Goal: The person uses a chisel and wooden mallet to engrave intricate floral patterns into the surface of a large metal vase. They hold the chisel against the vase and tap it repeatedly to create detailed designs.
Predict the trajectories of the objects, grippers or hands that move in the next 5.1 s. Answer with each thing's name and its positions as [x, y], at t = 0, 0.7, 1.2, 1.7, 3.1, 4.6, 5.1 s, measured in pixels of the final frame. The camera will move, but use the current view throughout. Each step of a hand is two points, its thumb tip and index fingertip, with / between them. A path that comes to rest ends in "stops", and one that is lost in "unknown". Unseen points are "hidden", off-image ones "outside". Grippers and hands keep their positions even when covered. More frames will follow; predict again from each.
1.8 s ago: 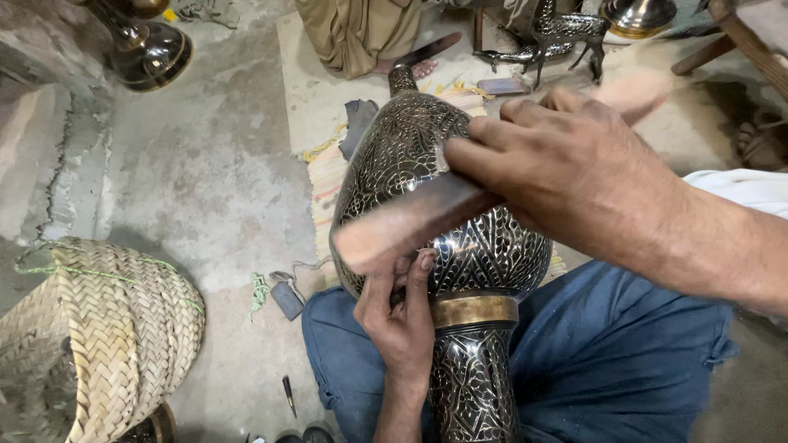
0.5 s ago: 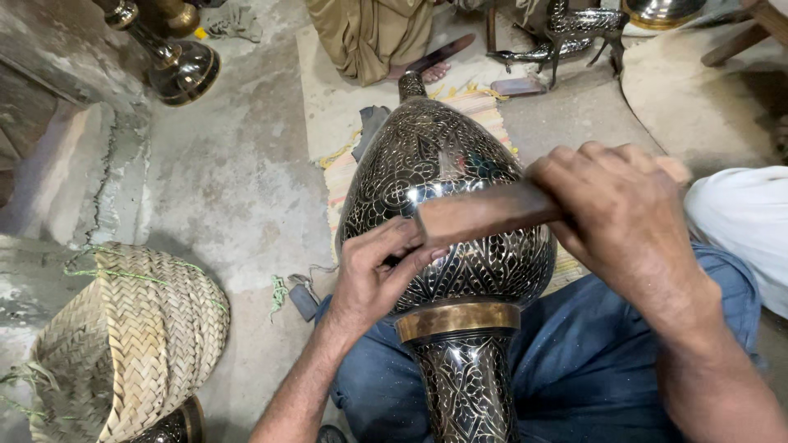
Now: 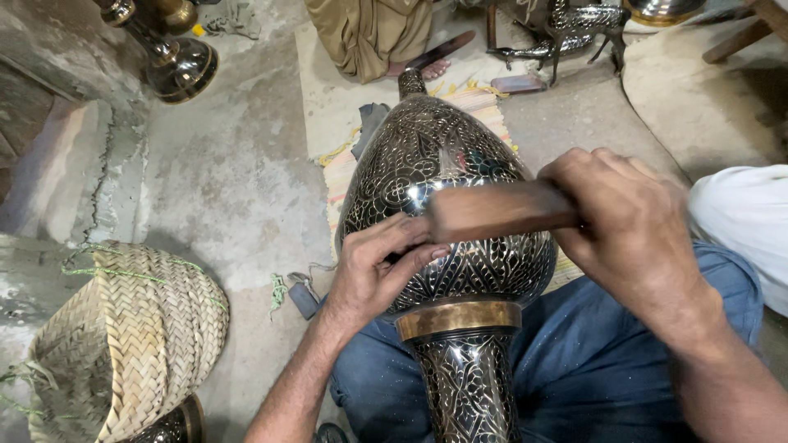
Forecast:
wooden mallet: [529, 207] [540, 203] [536, 215] [554, 201] [522, 197] [536, 200] [527, 181]
small metal chisel: [439, 226] [443, 228] [439, 223] [434, 218] [436, 230] [442, 223] [439, 203]
left hand: [436, 249]/[439, 219] [438, 250]/[439, 215] [438, 253]/[438, 219] [438, 238]/[443, 222] [437, 245]/[438, 218] [434, 241]/[441, 205] [439, 236]/[443, 199]
right hand: [546, 197]/[555, 185] [550, 230]/[556, 186] [564, 219]/[565, 191] [534, 229]/[559, 188] [553, 202]/[561, 175] [545, 224]/[556, 189] [560, 203]/[563, 179]

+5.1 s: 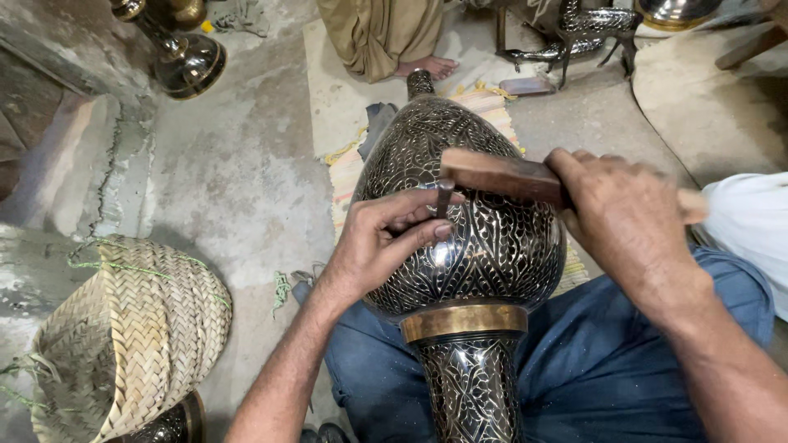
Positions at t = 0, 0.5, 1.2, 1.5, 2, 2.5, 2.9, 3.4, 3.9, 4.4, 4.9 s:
wooden mallet: [532, 180] [632, 100] [528, 181] [545, 161] [524, 182] [583, 88] [511, 103] [498, 127] [499, 102] [499, 140] [490, 132]
small metal chisel: [443, 201] [439, 201] [442, 208] [444, 200] [440, 207] [422, 174] [424, 177] [425, 176] [426, 177] [409, 195] [415, 224]
left hand: [443, 234]/[447, 197] [440, 234]/[443, 200] [441, 231]/[439, 196] [439, 229]/[446, 192] [439, 229]/[438, 195] [431, 201]/[434, 173] [430, 201]/[429, 176] [434, 202]/[433, 170] [432, 204]/[432, 170] [422, 214]/[414, 184] [436, 238]/[416, 219]
right hand: [565, 202]/[568, 177] [564, 149]/[580, 141] [551, 191]/[569, 164] [548, 199]/[567, 170] [566, 215]/[572, 181] [541, 141]/[569, 87] [529, 116]/[543, 94] [522, 135]/[530, 113] [516, 143]/[528, 119] [535, 166]/[542, 130] [529, 113]/[512, 82]

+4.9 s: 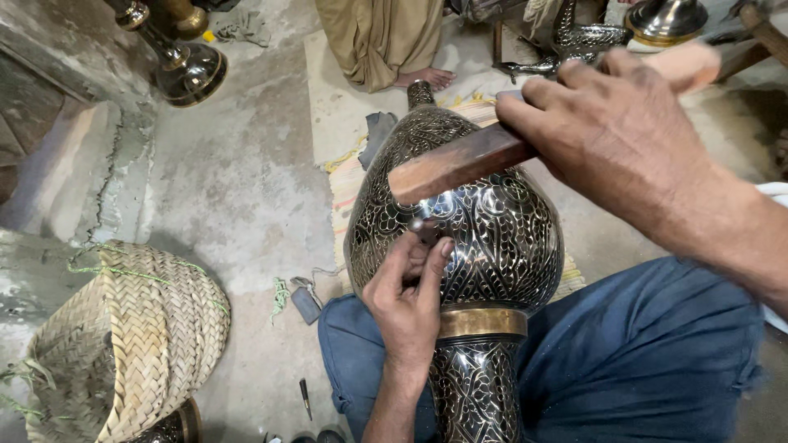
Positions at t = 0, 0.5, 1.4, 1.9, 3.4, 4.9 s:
wooden mallet: [499, 148] [494, 180] [491, 191] [503, 210] [501, 216] [509, 236]
left hand: [443, 247]/[424, 228] [444, 248]/[431, 232] [445, 248]/[430, 230] [446, 269]/[439, 261] [426, 281]/[418, 266] [433, 283]/[431, 262]
right hand: [536, 130]/[521, 101] [534, 176]/[515, 131] [528, 192]/[507, 139] [533, 225]/[512, 168] [548, 219]/[537, 172] [552, 248]/[549, 196]

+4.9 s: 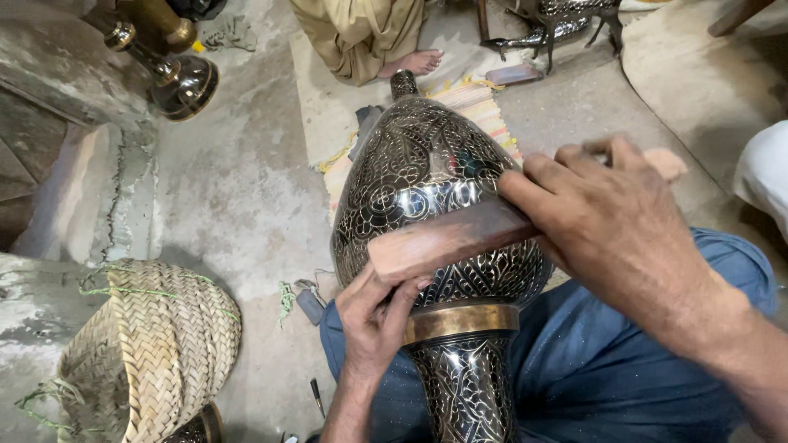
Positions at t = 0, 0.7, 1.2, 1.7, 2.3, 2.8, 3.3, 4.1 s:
wooden mallet: [483, 228] [514, 186] [562, 147] [521, 184] [587, 114] [510, 174] [528, 159] [513, 185]
small metal chisel: hidden [429, 221] [432, 216] [432, 221] [433, 209] [417, 205] [428, 206] [432, 210]
left hand: [415, 283]/[410, 262] [436, 245]/[435, 215] [434, 246]/[431, 217] [435, 244]/[428, 215] [433, 240]/[430, 208] [425, 228]/[426, 202] [431, 233]/[433, 206] [433, 233]/[433, 201]
right hand: [530, 235]/[518, 182] [545, 212]/[547, 176] [548, 180]/[558, 148] [547, 184]/[549, 161] [533, 183]/[553, 167] [545, 205]/[541, 172] [537, 193]/[537, 169] [537, 210]/[539, 168]

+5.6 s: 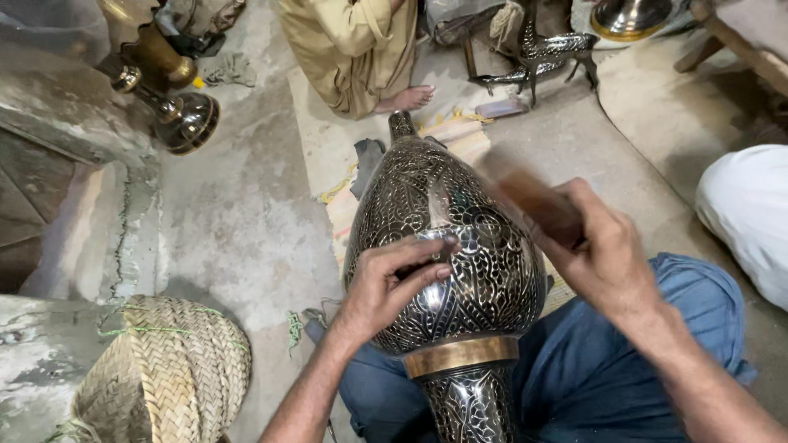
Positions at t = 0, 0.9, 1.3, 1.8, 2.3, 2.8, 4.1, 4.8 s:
wooden mallet: [544, 207] [522, 204] [510, 201] [505, 201] [511, 202] [511, 201] [531, 210] [522, 209]
small metal chisel: [447, 249] [436, 237] [438, 239] [440, 240] [443, 242] [443, 244] hidden [445, 237]
left hand: [444, 273]/[447, 247] [444, 260]/[442, 236] [448, 261]/[438, 250] [446, 262]/[444, 245] [448, 262]/[443, 244] [448, 262]/[448, 241] [447, 252]/[447, 228] [450, 255]/[450, 242]
right hand: [535, 228]/[547, 199] [551, 224]/[543, 179] [539, 200]/[534, 174] [542, 202]/[530, 172] [547, 215]/[536, 182] [542, 202]/[544, 176] [560, 219]/[559, 191] [556, 222]/[547, 194]

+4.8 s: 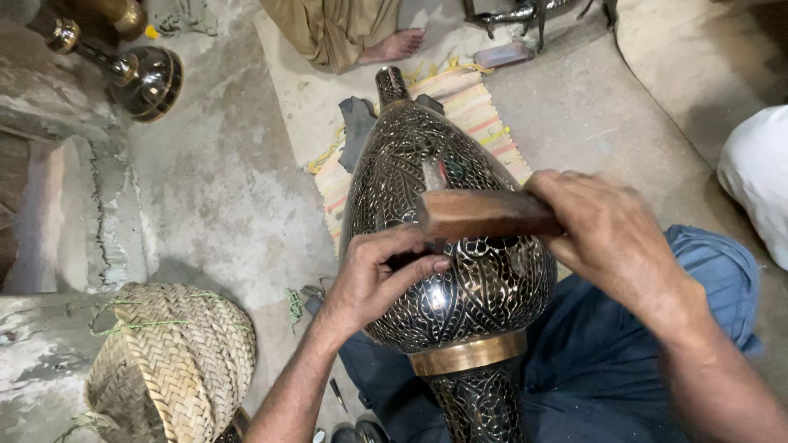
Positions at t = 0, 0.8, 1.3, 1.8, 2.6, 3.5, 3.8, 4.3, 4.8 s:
wooden mallet: [511, 213] [529, 197] [530, 192] [508, 203] [525, 136] [503, 179] [507, 179] [509, 120] [488, 203]
small metal chisel: [437, 246] [443, 238] [443, 238] [432, 227] [435, 218] [396, 234] [427, 233] [419, 233] [420, 248]
left hand: [443, 266]/[442, 249] [441, 265]/[445, 237] [437, 266]/[444, 241] [435, 255]/[440, 229] [441, 249]/[437, 218] [415, 251]/[412, 224] [429, 262]/[426, 234] [427, 260]/[424, 231] [425, 262]/[423, 239]
right hand: [544, 224]/[535, 199] [539, 225]/[543, 188] [527, 221]/[538, 199] [540, 223]/[535, 194] [526, 200]/[528, 172] [527, 201]/[535, 175] [540, 177]/[526, 159] [503, 190]/[499, 143] [526, 201]/[525, 179]

